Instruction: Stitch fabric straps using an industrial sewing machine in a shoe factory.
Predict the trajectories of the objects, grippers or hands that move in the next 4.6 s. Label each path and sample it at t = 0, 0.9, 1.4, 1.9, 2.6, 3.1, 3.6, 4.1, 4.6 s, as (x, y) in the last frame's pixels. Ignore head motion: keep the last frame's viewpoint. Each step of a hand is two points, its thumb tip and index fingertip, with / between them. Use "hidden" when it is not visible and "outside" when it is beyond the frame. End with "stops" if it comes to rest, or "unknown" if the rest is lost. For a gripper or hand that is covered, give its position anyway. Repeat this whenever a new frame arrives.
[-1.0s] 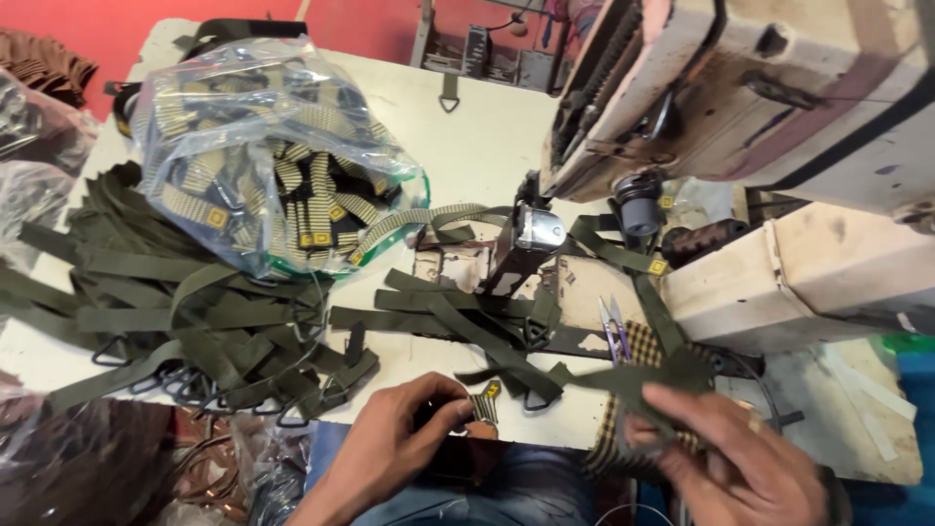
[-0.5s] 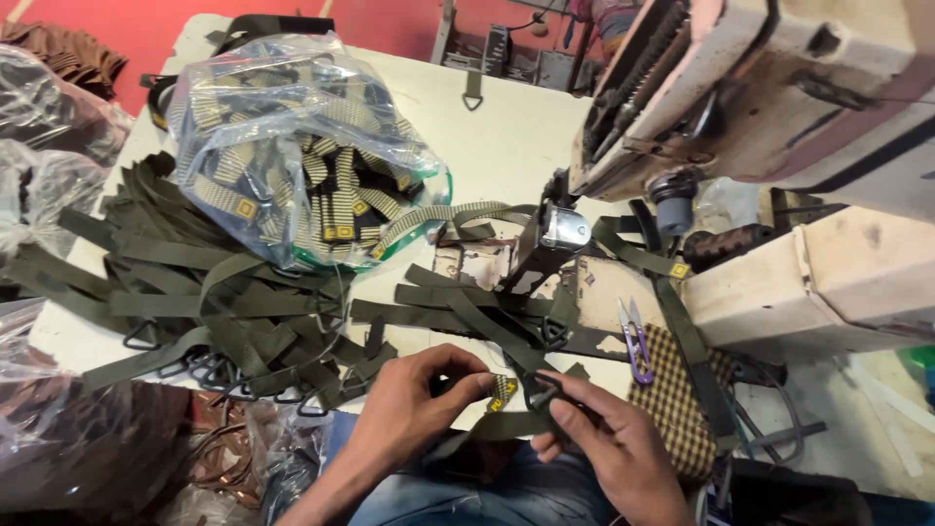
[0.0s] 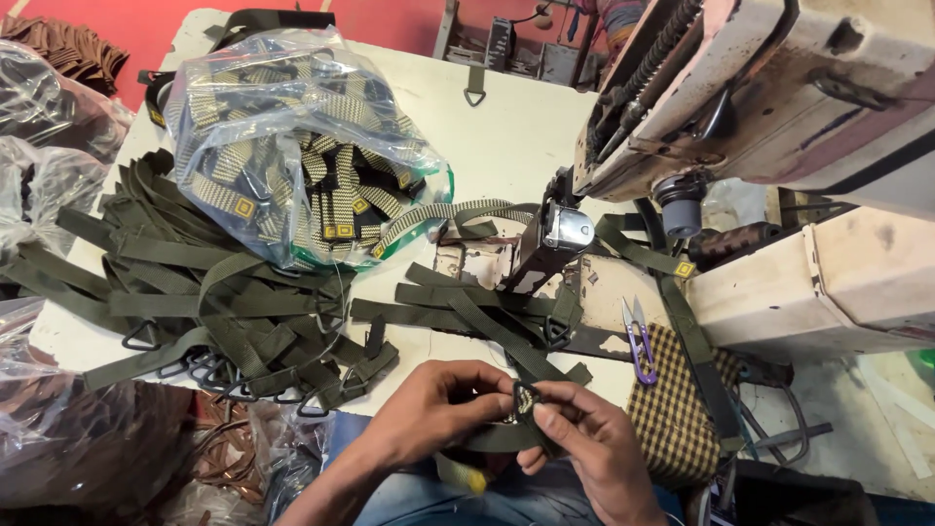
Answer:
olive green webbing strap: (507, 435) (515, 441) (518, 445) (527, 445) (524, 439) (526, 430) (535, 293) (527, 258) (522, 252)
striped strap with yellow tag: (517, 406) (535, 409) (538, 414) (540, 414) (548, 408) (545, 392) (443, 279) (428, 227) (418, 227)
left hand: (503, 403)/(512, 401) (519, 410)/(519, 393) (511, 419)/(518, 413) (507, 429)/(511, 425) (516, 410)/(530, 397) (515, 400)/(523, 388) (536, 256)/(531, 268) (531, 218)/(527, 231) (530, 212)/(526, 224)
right hand: (546, 420)/(530, 392) (534, 416)/(521, 397) (534, 428)/(521, 405) (531, 432)/(520, 412) (537, 418)/(524, 399) (533, 415)/(525, 396) (563, 277)/(567, 245) (556, 246)/(565, 218) (561, 236)/(569, 211)

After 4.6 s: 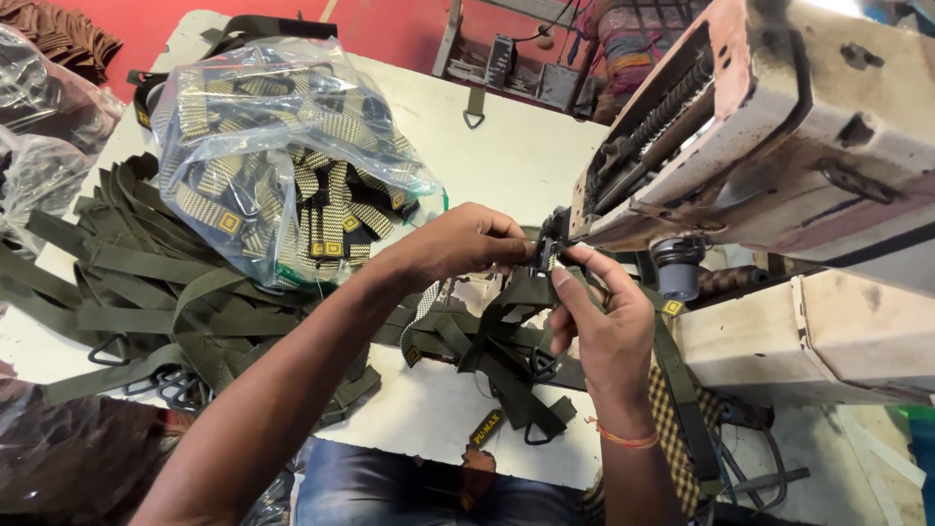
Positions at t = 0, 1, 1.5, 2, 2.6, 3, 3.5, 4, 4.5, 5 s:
olive green webbing strap: (523, 294) (551, 309) (558, 309) (558, 309) (558, 309) (558, 309) (524, 239) (497, 245) (499, 229) (495, 278)
striped strap with yellow tag: (430, 300) (479, 421) (488, 423) (488, 423) (488, 423) (488, 423) (544, 439) (538, 413) (547, 390) (528, 307)
stitched green and striped strap piece: (474, 242) (474, 242) (483, 252) (460, 238) (435, 177) (539, 127) stops
purple thread snips: hidden (621, 388) (656, 414) (480, 353) (479, 366) (616, 397) (650, 413) (650, 413) hidden hidden
left hand: (531, 249)/(526, 260) (517, 296)/(526, 263) (486, 273)/(469, 246) (466, 245)/(460, 234) (456, 174)/(436, 167) (526, 210)/(532, 163) (513, 280)/(518, 240) (510, 288)/(501, 253) (519, 268)/(496, 233) (513, 332)/(521, 294)
right hand: (562, 276)/(570, 250) (602, 401)/(626, 385) (669, 414)/(653, 402) (510, 337)/(465, 348) (512, 341)/(472, 355) (610, 408)/(619, 405) (552, 324)/(558, 287) (575, 323)/(551, 273) (586, 292)/(547, 257) (557, 247)/(558, 223)

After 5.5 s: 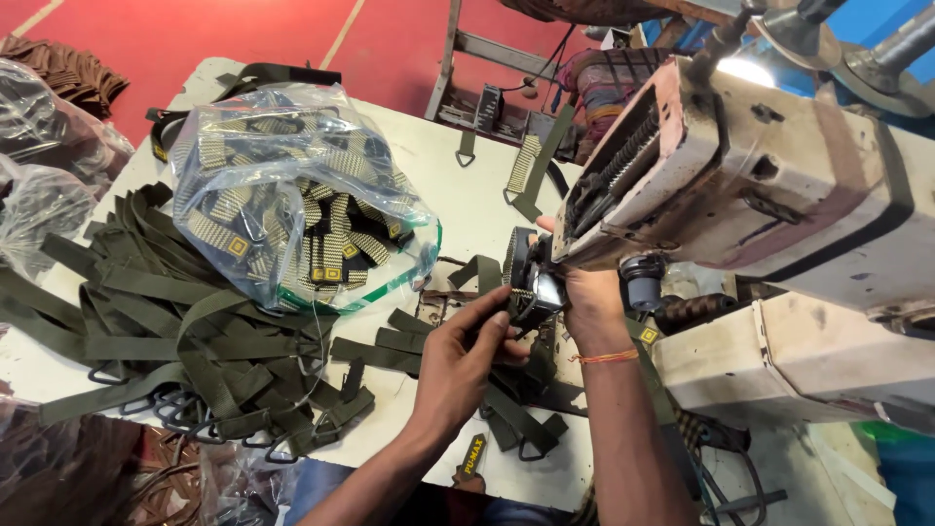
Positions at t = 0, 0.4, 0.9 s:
olive green webbing strap: (491, 278) (499, 290) (499, 309)
left hand: (503, 320)/(509, 289) (487, 255)/(494, 230) (522, 256)/(539, 238)
right hand: (529, 240)/(541, 218) (537, 225)/(552, 212) (559, 237)/(574, 232)

